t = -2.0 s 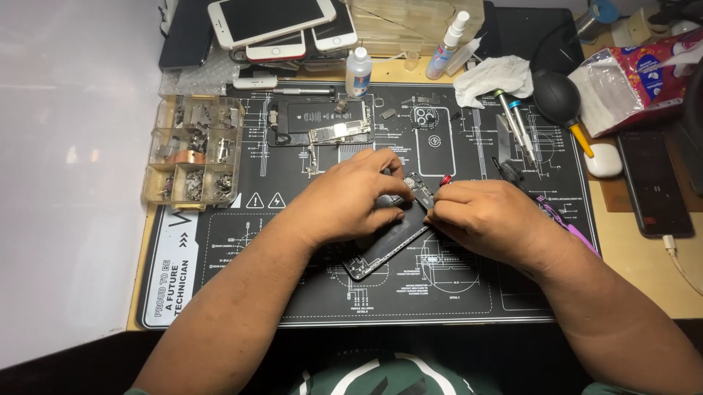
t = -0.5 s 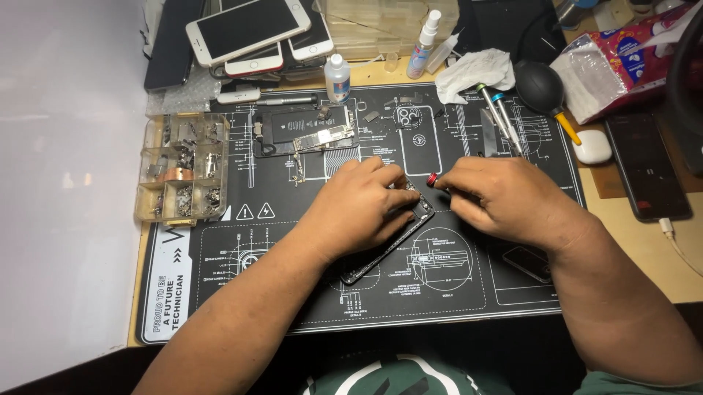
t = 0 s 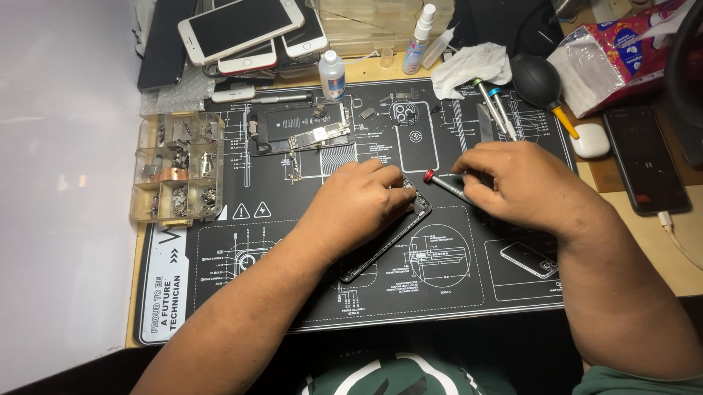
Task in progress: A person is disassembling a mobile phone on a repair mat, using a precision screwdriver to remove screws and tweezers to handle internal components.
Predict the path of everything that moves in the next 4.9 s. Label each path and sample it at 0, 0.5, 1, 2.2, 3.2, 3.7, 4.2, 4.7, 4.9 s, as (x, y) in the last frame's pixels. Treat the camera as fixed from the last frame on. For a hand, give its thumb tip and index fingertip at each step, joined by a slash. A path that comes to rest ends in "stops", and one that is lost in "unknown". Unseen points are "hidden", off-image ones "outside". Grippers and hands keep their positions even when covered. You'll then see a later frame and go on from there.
red-capped precision screwdriver: (453, 190) (449, 183) (479, 147) (456, 171) stops
left hand: (410, 205)/(410, 197) (411, 206)/(404, 199) (413, 208)/(400, 203) (409, 204)/(395, 205) (410, 202)/(403, 198) (407, 202)/(401, 200) (404, 205)/(407, 191) (406, 201)/(404, 196) (404, 198)/(402, 197)
right hand: (469, 181)/(457, 174) (452, 190)/(469, 190) (461, 173)/(462, 148) (438, 193)/(438, 188) (436, 186)/(435, 186) stops

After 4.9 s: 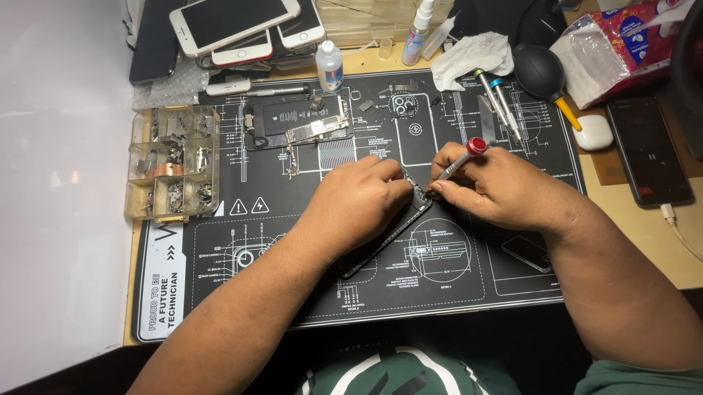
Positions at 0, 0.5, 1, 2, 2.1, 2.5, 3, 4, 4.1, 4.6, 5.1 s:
red-capped precision screwdriver: (454, 167) (473, 149) (482, 138) (526, 99) (519, 104) (501, 119) (446, 157) (459, 149) (462, 146) (463, 145) (469, 145)
left hand: (404, 193)/(401, 192) (399, 193)/(401, 164) (336, 130)/(342, 124) (336, 124)/(353, 108) (339, 128)/(354, 111) (344, 128)/(355, 116) (364, 167)/(369, 156) (392, 184)/(398, 159) (397, 179)/(404, 162) (394, 178)/(402, 169) (394, 173)/(394, 168)
right hand: (438, 179)/(438, 179) (450, 168)/(449, 165) (455, 154)/(445, 142) (497, 100)/(494, 88) (489, 104)/(487, 93) (471, 120)/(465, 109) (422, 167)/(415, 163) (427, 161)/(414, 155) (436, 157)/(423, 156) (440, 158)/(429, 157) (446, 157)/(434, 154)

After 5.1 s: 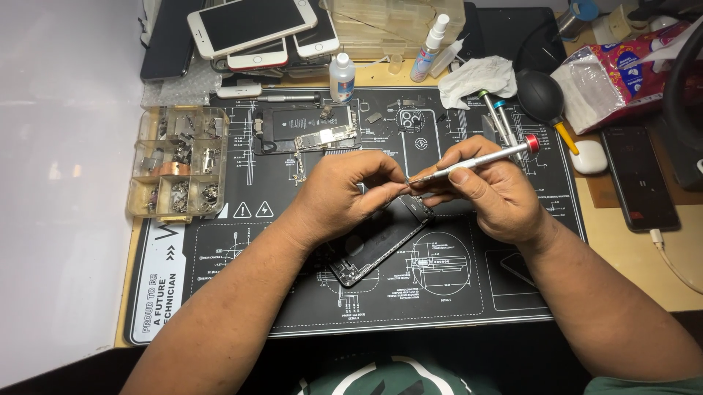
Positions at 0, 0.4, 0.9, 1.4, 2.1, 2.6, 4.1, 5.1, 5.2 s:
red-capped precision screwdriver: (477, 161) (478, 163) (476, 164) (477, 164) (480, 163) (470, 160) (449, 175) (430, 161) (432, 158)
left hand: (402, 184)/(402, 178) (406, 184)/(404, 178) (406, 185)/(404, 179) (406, 185)/(406, 179) (410, 189)/(407, 174) (391, 198)/(395, 194) (396, 215)/(406, 210) stops
right hand: (454, 171)/(442, 168) (454, 173)/(442, 167) (452, 175)/(440, 172) (452, 176)/(440, 172) (454, 173)/(442, 167) (443, 168)/(438, 166) (430, 187)/(429, 183) (425, 185)/(437, 121) (423, 183)/(445, 113)

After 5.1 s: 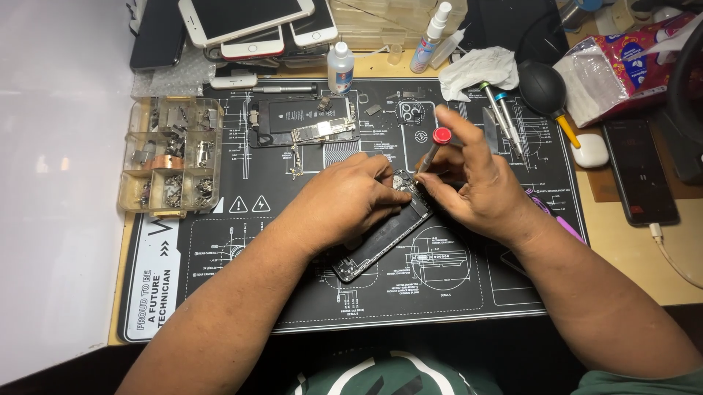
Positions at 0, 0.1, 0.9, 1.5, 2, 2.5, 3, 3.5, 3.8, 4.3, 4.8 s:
red-capped precision screwdriver: (431, 155) (433, 152) (432, 160) (428, 163) (453, 135) (450, 157) (453, 159) stops
left hand: (399, 212)/(406, 204) (399, 212)/(406, 204) (400, 212)/(408, 202) (401, 210)/(408, 201) (391, 202)/(405, 192) (374, 176)/(381, 166) (374, 180)/(381, 169) (386, 187)/(390, 176) (387, 187)/(390, 181) stops
right hand: (426, 179)/(439, 113) (424, 177)/(447, 105) (432, 156)/(434, 120) (433, 156)/(431, 125) (439, 157)/(495, 75) (428, 167)/(432, 161) (433, 166)/(436, 161) stops

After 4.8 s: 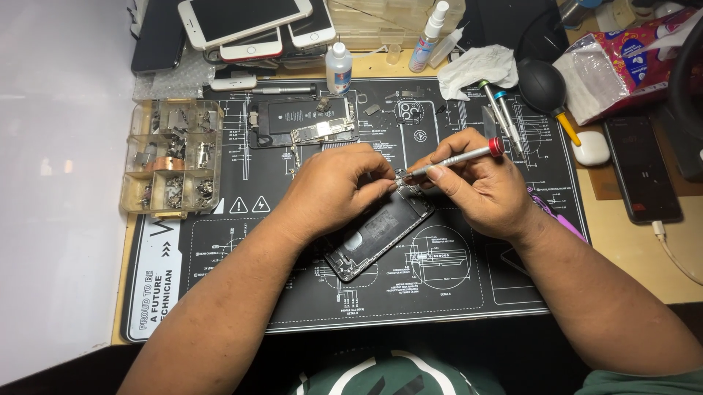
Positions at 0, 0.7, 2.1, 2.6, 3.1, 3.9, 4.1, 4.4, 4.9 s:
red-capped precision screwdriver: (454, 160) (453, 161) (461, 166) (460, 164) (457, 165) (436, 164) (437, 169) stops
left hand: (388, 185)/(386, 181) (387, 189)/(388, 182) (399, 208)/(402, 202) stops
right hand: (434, 169)/(435, 163) (435, 170)/(437, 161) (438, 172)/(441, 172) (438, 172)/(440, 174) (435, 173)/(438, 172) (437, 169)/(433, 123) (429, 176)/(430, 135) stops

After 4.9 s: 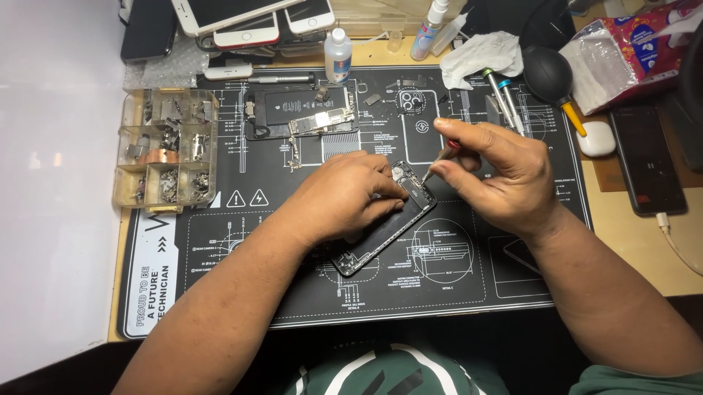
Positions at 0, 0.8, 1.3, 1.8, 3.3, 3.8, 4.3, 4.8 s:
red-capped precision screwdriver: (439, 161) (439, 158) (472, 134) (462, 165) (465, 148) (482, 132) (450, 148) (445, 151)
left hand: (400, 205)/(403, 198) (402, 204)/(403, 195) (360, 139)/(363, 130) (374, 165)/(372, 163) (380, 171)/(384, 169) (382, 171)/(383, 167) (377, 171)/(381, 167) (378, 193)/(376, 163)
right hand: (438, 163)/(438, 123) (441, 154)/(437, 113) (467, 147)/(488, 86) (464, 174)/(449, 132) (473, 161)/(464, 99) (480, 130)/(479, 127) (426, 160)/(430, 148) (424, 161)/(427, 151)

